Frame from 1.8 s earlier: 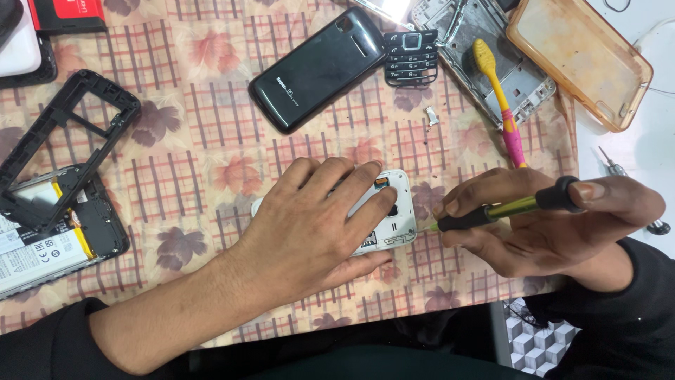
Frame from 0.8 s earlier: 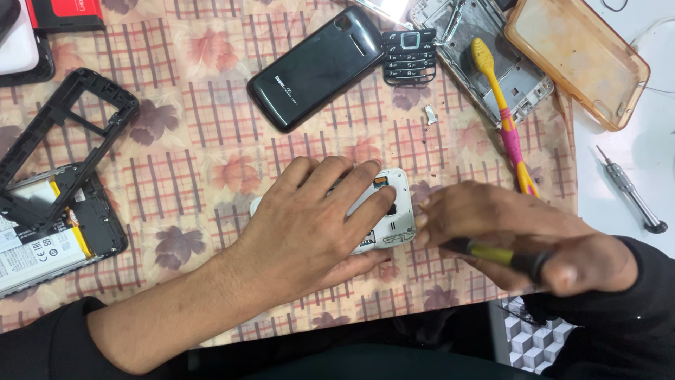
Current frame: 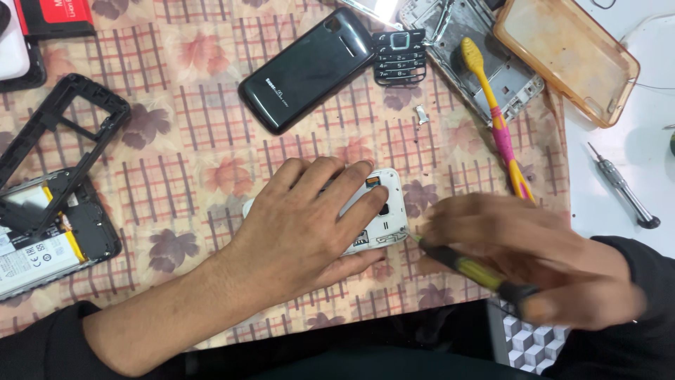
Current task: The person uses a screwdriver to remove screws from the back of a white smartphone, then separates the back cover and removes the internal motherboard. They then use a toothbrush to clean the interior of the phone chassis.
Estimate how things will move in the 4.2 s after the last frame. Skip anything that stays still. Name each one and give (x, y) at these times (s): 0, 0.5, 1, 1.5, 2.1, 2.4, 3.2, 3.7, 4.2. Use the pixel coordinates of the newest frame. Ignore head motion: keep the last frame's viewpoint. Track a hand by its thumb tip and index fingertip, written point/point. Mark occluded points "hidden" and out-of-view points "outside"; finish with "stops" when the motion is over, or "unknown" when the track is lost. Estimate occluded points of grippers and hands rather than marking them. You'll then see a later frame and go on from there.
white smartphone: (329, 213) (330, 214) (328, 212) (327, 214) (336, 244) (311, 205) (344, 177) (348, 177) (349, 179)
green and black screwdriver: (472, 270) (469, 261) (469, 275) (460, 268) (558, 148) (527, 138) (552, 161) (511, 258) (496, 263)
left hand: (377, 262)/(373, 194) (377, 260)/(374, 194) (374, 267)/(372, 195) (370, 266)/(370, 194) (382, 245)/(361, 167) (346, 177)/(332, 144) (341, 270)/(362, 222) (359, 258)/(394, 213) (357, 261)/(389, 214)
right hand: (529, 306)/(437, 245) (493, 294)/(438, 239) (511, 312)/(438, 246) (508, 308)/(406, 251) (487, 173)/(667, 137) (491, 153)/(594, 115) (482, 192)/(662, 143) (470, 279)/(457, 251) (555, 268)/(451, 260)

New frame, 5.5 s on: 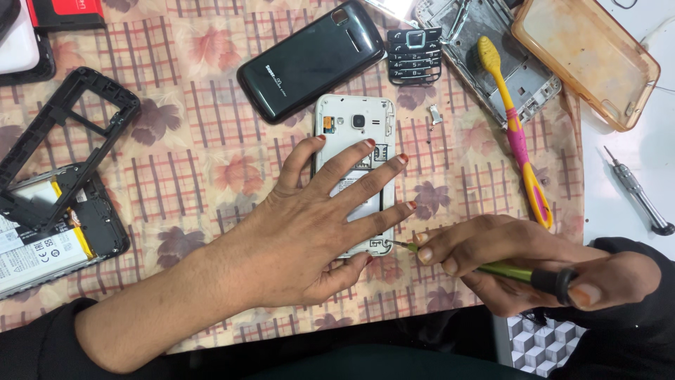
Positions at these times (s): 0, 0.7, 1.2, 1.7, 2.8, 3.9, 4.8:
white smartphone: (354, 176) (353, 176) (350, 176) (355, 177) (350, 183) (345, 227) (336, 201)
green and black screwdriver: (496, 268) (496, 269) (468, 257) (468, 241) (465, 234) (487, 256) (539, 111)
left hand: (364, 261)/(395, 212) (363, 260)/(395, 212) (331, 235)/(383, 209) (353, 247)/(394, 209) (304, 255)/(387, 211) (380, 318)/(394, 216) (373, 264)/(377, 253)
right hand: (568, 278)/(453, 262) (559, 282)/(457, 267) (534, 261)/(423, 252) (519, 292)/(428, 248) (445, 262)/(432, 245) (447, 267)/(420, 238) (487, 136)/(560, 81)

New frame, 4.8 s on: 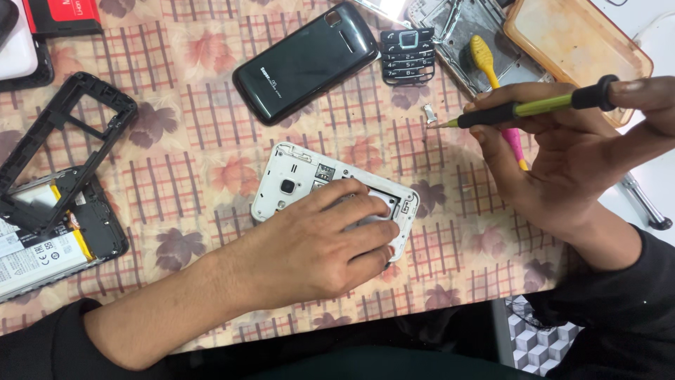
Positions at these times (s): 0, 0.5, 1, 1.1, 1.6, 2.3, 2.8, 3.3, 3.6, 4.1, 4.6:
white smartphone: (335, 202) (333, 200) (330, 205) (328, 210) (329, 209) (330, 209) (328, 209) (327, 208) (329, 208) (340, 222) (341, 223)
green and black screwdriver: (533, 108) (505, 232) (494, 243) (494, 242) (480, 261) (481, 264) (469, 298) (470, 300) (457, 329) (459, 311) (459, 353)
left hand: (373, 264)/(377, 252) (371, 263)/(364, 255) (376, 284)/(392, 208) (377, 284)/(391, 214) (372, 283)/(391, 223) (373, 281)/(390, 223) (371, 281)/(390, 224) (368, 276)/(388, 221) (373, 279)/(391, 223) (335, 310)/(404, 248) (351, 304)/(409, 249)
right hand: (483, 134)/(552, 78) (466, 271)/(472, 232) (496, 270)/(448, 247) (475, 285)/(451, 238) (534, 253)/(452, 265) (528, 260)/(446, 258) (521, 323)/(420, 287) (508, 333)/(415, 276) (473, 332)/(420, 300) (509, 322)/(418, 302) (467, 346)/(416, 328)

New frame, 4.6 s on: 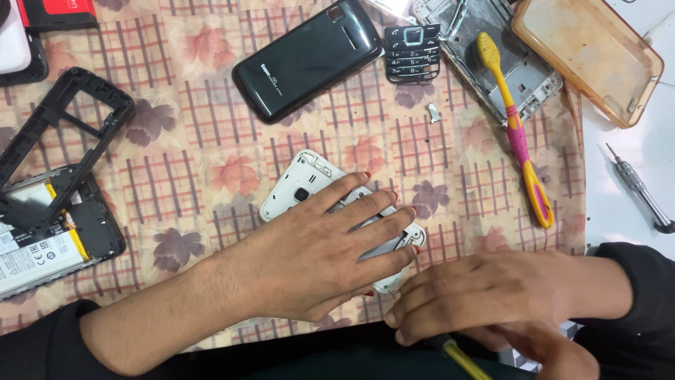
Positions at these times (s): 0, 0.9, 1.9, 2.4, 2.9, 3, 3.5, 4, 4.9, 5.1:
white smartphone: (343, 222) (351, 226) (393, 238) (391, 237) (387, 236) (389, 236) (395, 234) (388, 234) (393, 245) (394, 244)
green and black screwdriver: (461, 357) (522, 183) (546, 116) (544, 126) (527, 175) (532, 167) (537, 158) (536, 165) (531, 168) (530, 170)
left hand: (352, 304)/(411, 250) (345, 284)/(384, 194) (361, 278)/(371, 216) (360, 274)/(368, 216) (365, 271)/(369, 216) (362, 273)/(368, 222) (376, 234)/(381, 189) (364, 274)/(372, 228) (372, 245)/(394, 159) (372, 244)/(394, 160)
right hand: (470, 351)/(417, 330) (473, 215)/(582, 150) (499, 149)/(624, 69) (495, 151)/(614, 84) (514, 176)/(608, 155) (526, 174)/(610, 150) (522, 173)/(616, 134) (506, 186)/(591, 155) (475, 188)/(613, 146) (487, 201)/(607, 155)

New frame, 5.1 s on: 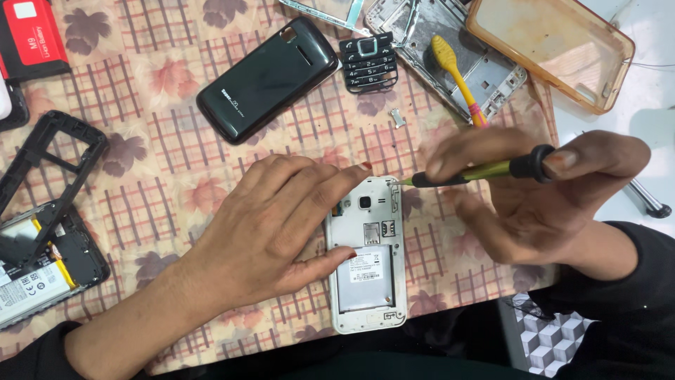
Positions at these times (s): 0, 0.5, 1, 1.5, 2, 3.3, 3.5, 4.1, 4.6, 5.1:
white smartphone: (366, 254) (365, 257) (365, 266) (364, 265) (365, 265) (365, 265) (366, 265) (367, 264) (367, 263) (367, 275)
green and black screwdriver: (480, 172) (447, 176) (453, 191) (458, 182) (469, 180) (466, 184) (466, 184) (414, 171) (417, 147) (476, 180)
left hand: (349, 256)/(356, 174) (347, 258)/(353, 173) (350, 270)/(360, 192) (349, 264)/(362, 185) (349, 266)/(364, 185) (350, 268)/(365, 184) (352, 267)/(365, 184) (354, 272)/(358, 174) (353, 269)/(361, 177) (359, 277)/(364, 167)
right hand: (453, 205)/(533, 152) (418, 197)/(483, 152) (434, 221)/(476, 177) (455, 204)/(498, 163) (461, 192)/(519, 155) (467, 204)/(549, 154) (450, 208)/(511, 162) (416, 213)/(401, 194) (414, 182)/(407, 169) (458, 194)/(512, 163)

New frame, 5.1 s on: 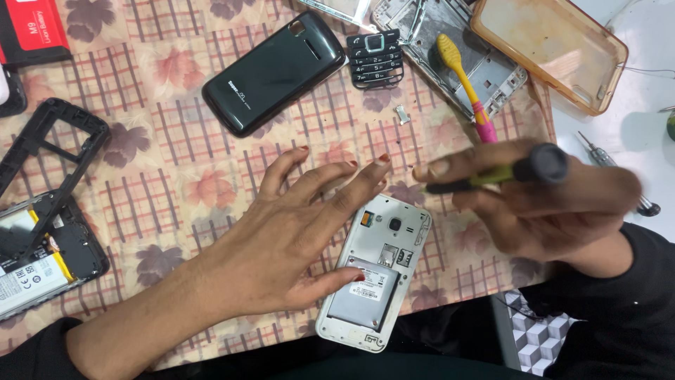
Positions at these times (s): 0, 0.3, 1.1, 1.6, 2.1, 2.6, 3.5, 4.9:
white smartphone: (373, 272) (373, 271) (375, 270) (375, 270) (374, 269) (373, 270) (373, 271) (362, 244)
green and black screwdriver: (488, 177) (456, 174) (439, 174) (444, 189) (439, 189) (434, 195) (440, 187) (481, 127)
left hand: (364, 275)/(372, 164) (366, 276)/(368, 160) (369, 272)/(369, 160) (368, 268)/(367, 156) (367, 268)/(367, 156) (367, 269)/(366, 157) (367, 273)/(368, 160) (349, 242)/(337, 130)
right hand: (468, 192)/(528, 161) (439, 196)/(505, 136) (424, 186)/(489, 139) (426, 201)/(490, 165) (430, 207)/(491, 165) (426, 225)/(496, 181) (431, 198)/(490, 166) (462, 145)/(543, 110)

